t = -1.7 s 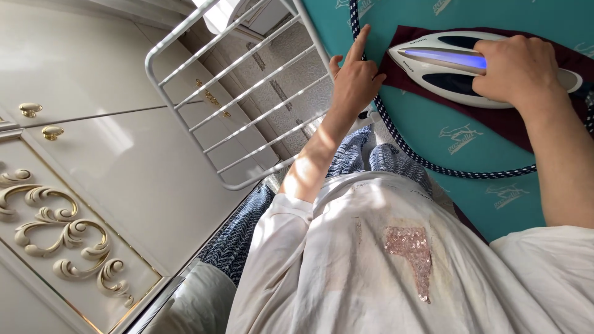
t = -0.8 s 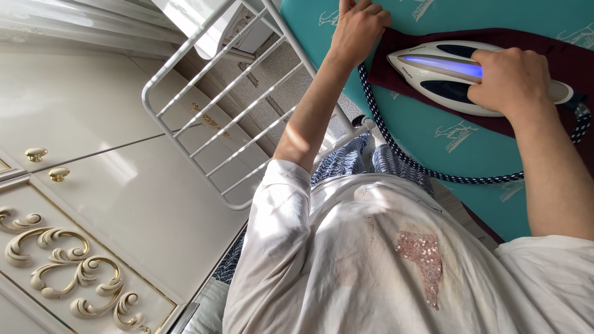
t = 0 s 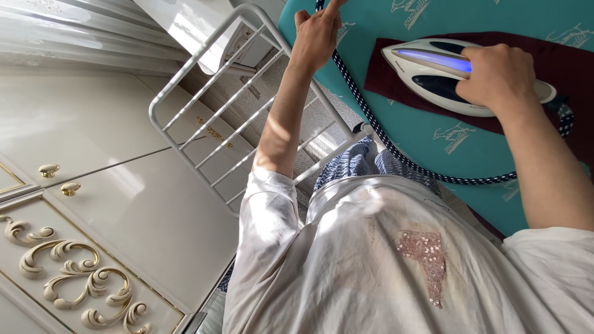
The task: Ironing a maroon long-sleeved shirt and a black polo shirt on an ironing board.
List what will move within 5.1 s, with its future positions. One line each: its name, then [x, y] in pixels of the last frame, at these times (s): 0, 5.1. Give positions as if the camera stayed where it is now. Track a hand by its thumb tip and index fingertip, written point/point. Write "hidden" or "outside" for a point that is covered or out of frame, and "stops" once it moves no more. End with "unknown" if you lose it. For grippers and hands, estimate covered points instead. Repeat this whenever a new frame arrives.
white steam iron: [459, 77] outside
maroon long-sleeved shirt: [562, 74] outside
braided iron cord: [381, 135] [362, 80]
left hand: [333, 20]/outside outside
right hand: [473, 80]/[469, 68] outside

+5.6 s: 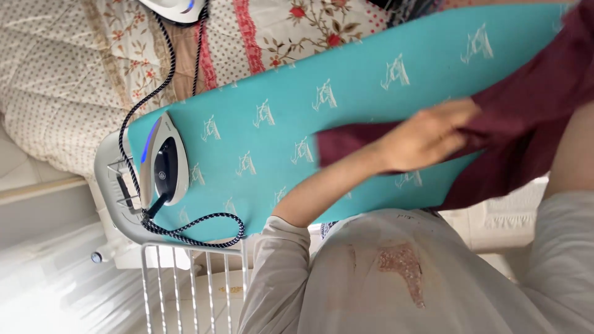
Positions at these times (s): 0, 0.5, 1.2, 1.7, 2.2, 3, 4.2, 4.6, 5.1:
white steam iron: [165, 162] [165, 162] [165, 162] [165, 162] [165, 162] [165, 162] [168, 179] [302, 173] [359, 147]
maroon long-sleeved shirt: [524, 116] outside [413, 3] [374, 70] [349, 112] [336, 116] [333, 119] [336, 99] [328, 101]
left hand: [459, 148]/[479, 126] outside [322, 29]/[324, 18] unknown

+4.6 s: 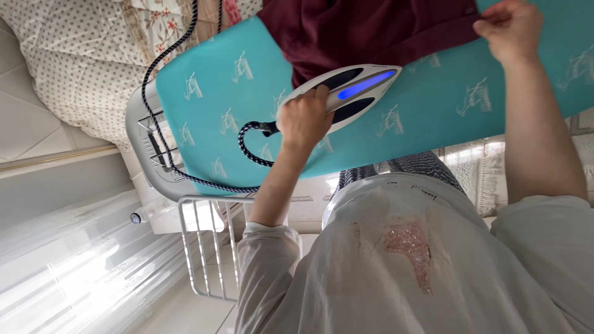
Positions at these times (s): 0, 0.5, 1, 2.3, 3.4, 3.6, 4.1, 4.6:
white steam iron: [339, 97] [398, 70] [409, 70] [436, 72] [380, 95] [361, 99] [256, 133] [241, 131]
maroon long-sleeved shirt: [367, 30] [359, 29] [345, 46] [358, 58] [346, 65] stops
left hand: [326, 107]/[320, 98] [379, 85]/[375, 74] [397, 82]/[383, 78] [309, 116]/[300, 114] [288, 107]/[277, 108] [263, 119]/[257, 120] [244, 135]/[231, 123] [275, 116]/[273, 115]
right hand: [480, 27]/[485, 17] [478, 24]/[483, 8] [519, 24]/[513, 29] [461, 73]/[454, 66] [395, 96]/[386, 88] [375, 100]/[367, 91] [260, 121]/[263, 112] [400, 68]/[390, 63]

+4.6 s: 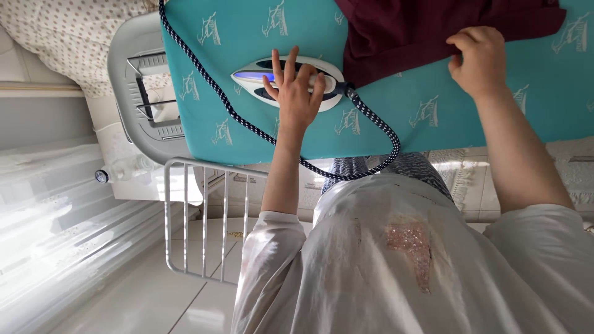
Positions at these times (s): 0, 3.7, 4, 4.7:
white steam iron: [290, 82] [276, 151] stops
maroon long-sleeved shirt: [432, 28] outside outside outside

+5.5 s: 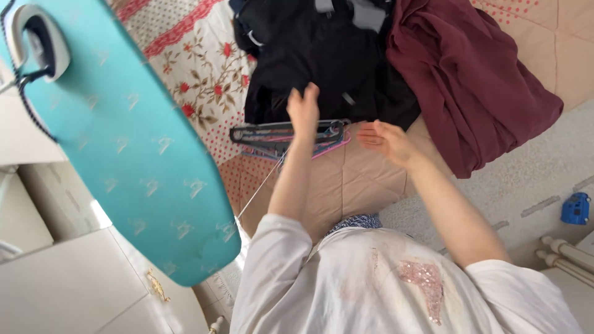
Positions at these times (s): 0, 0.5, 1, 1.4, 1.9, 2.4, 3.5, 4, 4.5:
black polo shirt: [320, 56] [323, 127] [277, 88] [236, 87] [226, 111] [202, 138] [80, 154] [20, 154] [214, 124]
left hand: [313, 82]/[310, 89] [272, 178]/[286, 162] [168, 119]/[164, 103] [133, 156]/[130, 144] [138, 130]/[136, 119] [179, 115]/[183, 97] [3, 97]/outside outside unknown
right hand: [380, 120]/[364, 123] [317, 131]/[311, 120] unknown

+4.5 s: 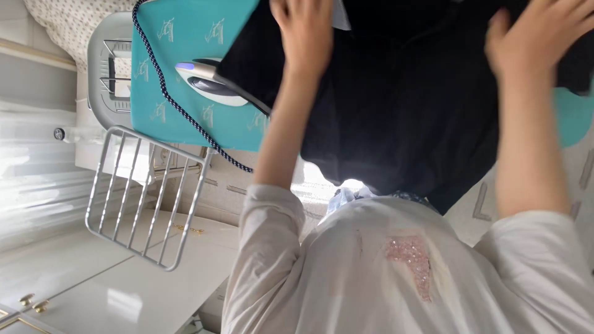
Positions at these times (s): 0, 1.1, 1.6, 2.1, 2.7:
black polo shirt: [408, 93] [393, 85] stops
right hand: [507, 28]/[531, 10] [382, 50]/[375, 36] unknown

